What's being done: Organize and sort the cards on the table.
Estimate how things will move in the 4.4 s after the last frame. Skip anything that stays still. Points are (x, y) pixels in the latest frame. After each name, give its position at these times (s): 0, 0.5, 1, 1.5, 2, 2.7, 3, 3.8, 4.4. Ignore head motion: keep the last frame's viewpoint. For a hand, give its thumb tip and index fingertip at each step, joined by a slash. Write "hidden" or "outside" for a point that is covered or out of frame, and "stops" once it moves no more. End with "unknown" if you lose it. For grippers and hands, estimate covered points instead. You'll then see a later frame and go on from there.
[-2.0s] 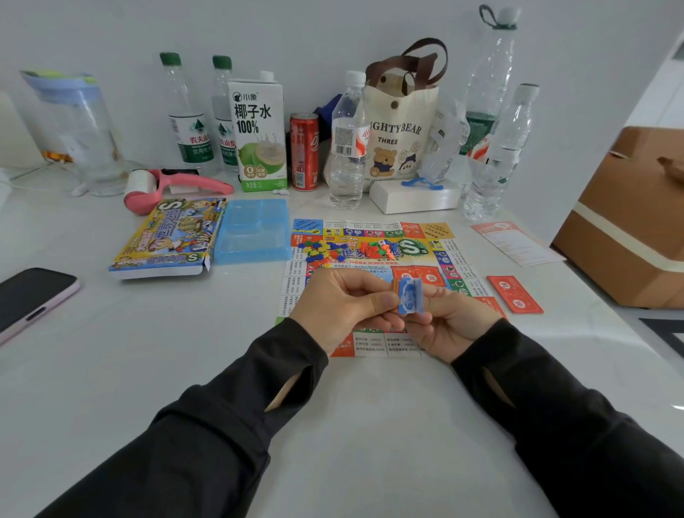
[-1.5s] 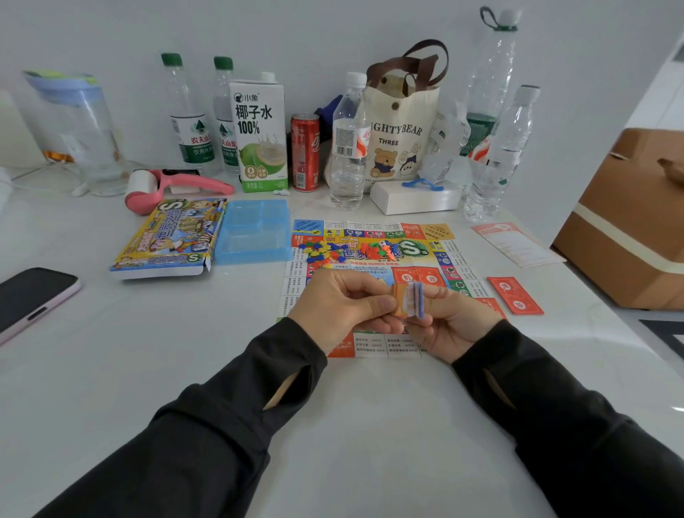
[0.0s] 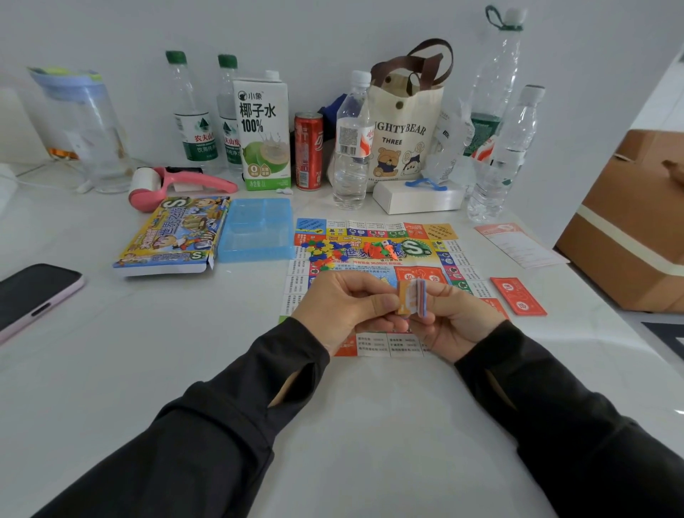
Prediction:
stack of small blue play-money cards: (413, 297) (413, 296) (414, 296) (414, 299) (417, 300) (381, 305) stops
left hand: (395, 303)/(402, 300) (396, 301)/(402, 299) (396, 301)/(401, 299) (404, 308)/(412, 305) (407, 307)/(413, 309) (370, 294)/(364, 287) (372, 294)/(364, 289) (370, 295)/(363, 298) (372, 298)/(365, 296)
right hand: (420, 301)/(388, 294) (417, 301)/(392, 295) (423, 298)/(396, 294) (418, 297)/(401, 300) (413, 290)/(404, 297) (396, 294)/(395, 291) (394, 291)/(395, 289) (390, 295)/(395, 298) (382, 297)/(373, 286)

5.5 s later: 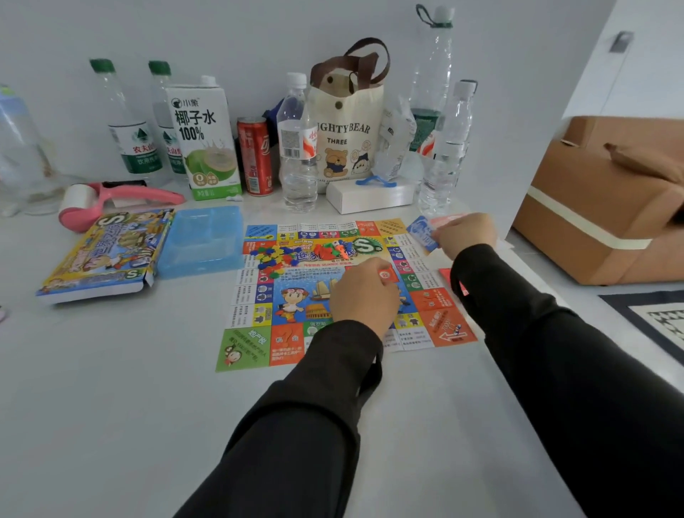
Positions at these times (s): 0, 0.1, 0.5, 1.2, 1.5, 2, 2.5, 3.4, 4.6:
stack of small blue play-money cards: (423, 234) (426, 236) (427, 244) (433, 246) stops
stack of red game cards: (449, 278) (449, 278) (449, 278) (449, 278) (454, 280) (458, 284) (365, 282) (291, 306) (277, 301)
left hand: (383, 274)/(390, 258) (384, 275)/(390, 259) (382, 275)/(391, 271) (378, 276)/(388, 273) (378, 279)/(386, 278) (380, 280)/(389, 280) (323, 268)/(325, 249) (300, 288)/(299, 287) (297, 284)/(301, 286)
right hand: (439, 221)/(443, 229) (443, 230)/(449, 229) (442, 241)/(453, 236) (455, 243)/(472, 246) (446, 266)/(460, 258) (444, 270)/(461, 255) (374, 263)/(367, 240) (336, 285)/(336, 271) (332, 281)/(333, 295)

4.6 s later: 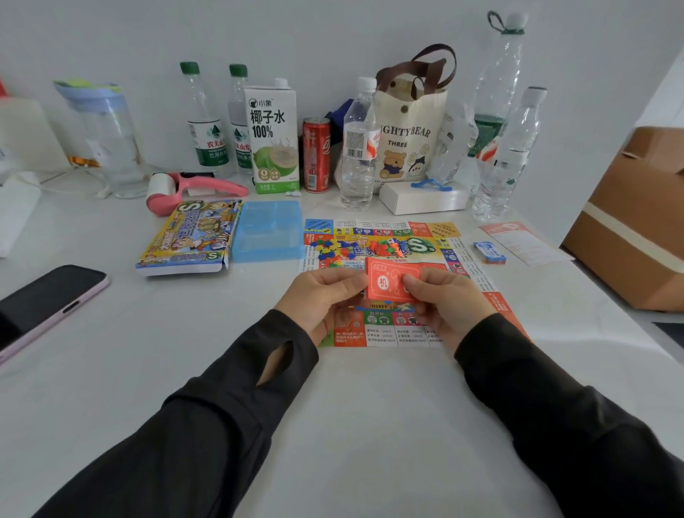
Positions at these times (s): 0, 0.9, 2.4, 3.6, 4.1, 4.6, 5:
stack of red game cards: (393, 282) (382, 286) (407, 289) (408, 289) (406, 289) stops
left hand: (368, 276)/(372, 278) (364, 284)/(374, 285) (390, 292)/(400, 295) (391, 297)/(405, 297) (389, 294)/(402, 295) (387, 289)/(399, 293) (387, 288)/(402, 293)
right hand: (396, 276)/(398, 289) (391, 285)/(384, 296) (396, 283)/(394, 295) (414, 291)/(393, 297) (402, 283)/(394, 297) (398, 283)/(392, 291) (399, 285)/(392, 290)

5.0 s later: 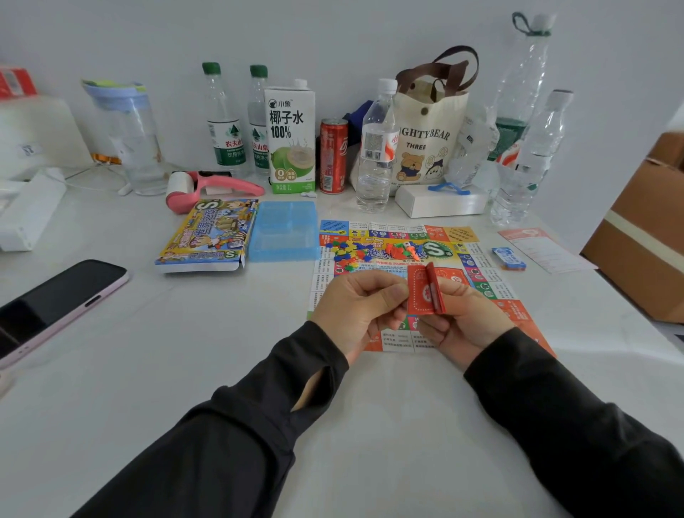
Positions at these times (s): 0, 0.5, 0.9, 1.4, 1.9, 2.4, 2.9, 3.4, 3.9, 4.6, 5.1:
stack of red game cards: (424, 290) (425, 291) (422, 293) (405, 295) (400, 304) (402, 298) (475, 274) (542, 289) (535, 294) (541, 296) (541, 296)
left hand: (407, 293)/(424, 299) (413, 295)/(428, 304) (412, 296)/(426, 306) (377, 287)/(375, 283) (375, 295)/(372, 289) (389, 287)/(382, 291) (428, 308)/(432, 261) (436, 304)/(444, 291) (439, 305)/(444, 293) (488, 282)/(478, 280) (485, 286)/(475, 284)
right hand: (417, 290)/(412, 295) (414, 290)/(409, 296) (421, 288)/(414, 302) (421, 285)/(416, 285) (421, 287)/(414, 285) (410, 281)/(407, 285) (491, 262)/(478, 258) (554, 284)/(544, 285) (542, 285)/(549, 277) (541, 259)/(547, 254) (557, 265)/(579, 260)

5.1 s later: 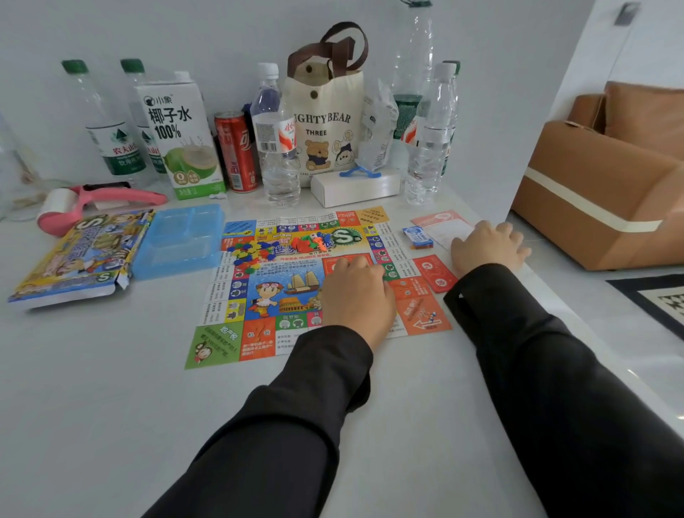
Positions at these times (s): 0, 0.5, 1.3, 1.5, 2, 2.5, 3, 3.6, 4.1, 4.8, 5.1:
pink-bordered folded instruction sheet: (450, 230) (454, 230) (457, 191) (397, 202) (279, 232) (265, 245) (305, 232) (299, 242) (317, 243) (276, 233) (245, 226)
left hand: (383, 271)/(380, 269) (381, 274)/(380, 268) (389, 264)/(391, 246) (355, 251)/(365, 233) (279, 246)/(292, 243) (267, 262)/(272, 250) (240, 264)/(248, 270) (252, 266)/(254, 282) (242, 252)/(276, 271) (243, 263)/(251, 243) (220, 260)/(236, 248)
right hand: (461, 237)/(483, 230) (458, 236)/(499, 231) (493, 202)/(489, 202) (440, 211)/(438, 214) (327, 258)/(320, 259) (302, 289)/(308, 288) (395, 231)/(391, 248) (373, 217)/(347, 223) (348, 260)/(343, 270) (311, 242)/(308, 253) (286, 224)/(277, 239)

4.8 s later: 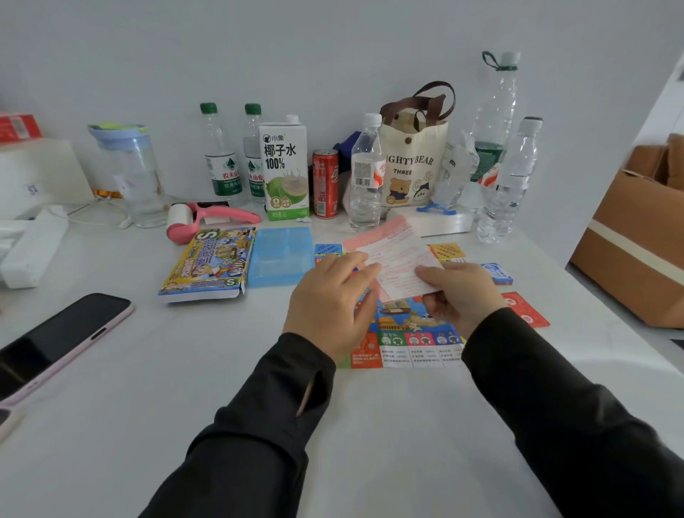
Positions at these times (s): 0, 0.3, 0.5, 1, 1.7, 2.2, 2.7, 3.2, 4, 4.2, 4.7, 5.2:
pink-bordered folded instruction sheet: (395, 258) (367, 251) (353, 252) (291, 256) (285, 254) stops
small orange game piece: hidden hidden hidden hidden hidden hidden hidden hidden (413, 269) (424, 266) (481, 292) (501, 309)
left hand: (371, 282)/(370, 265) (344, 278)/(353, 268) (325, 268)/(333, 261) (275, 272)/(280, 249) (284, 264)/(293, 263) (334, 283)/(339, 274) (385, 307)/(380, 325) (393, 275)/(395, 277) (386, 284)/(393, 285) (391, 288)/(395, 292) (429, 315)/(427, 326) (424, 315)/(435, 312)
right hand: (417, 270)/(415, 279) (395, 252)/(389, 264) (386, 246)/(376, 252) (384, 270)/(372, 261) (338, 310)/(356, 285) (377, 293)/(387, 273) (417, 312)/(419, 294) (431, 275)/(429, 259) (423, 261)/(422, 269) (436, 259)/(434, 267) (494, 289)/(488, 289) (505, 302)/(494, 303)

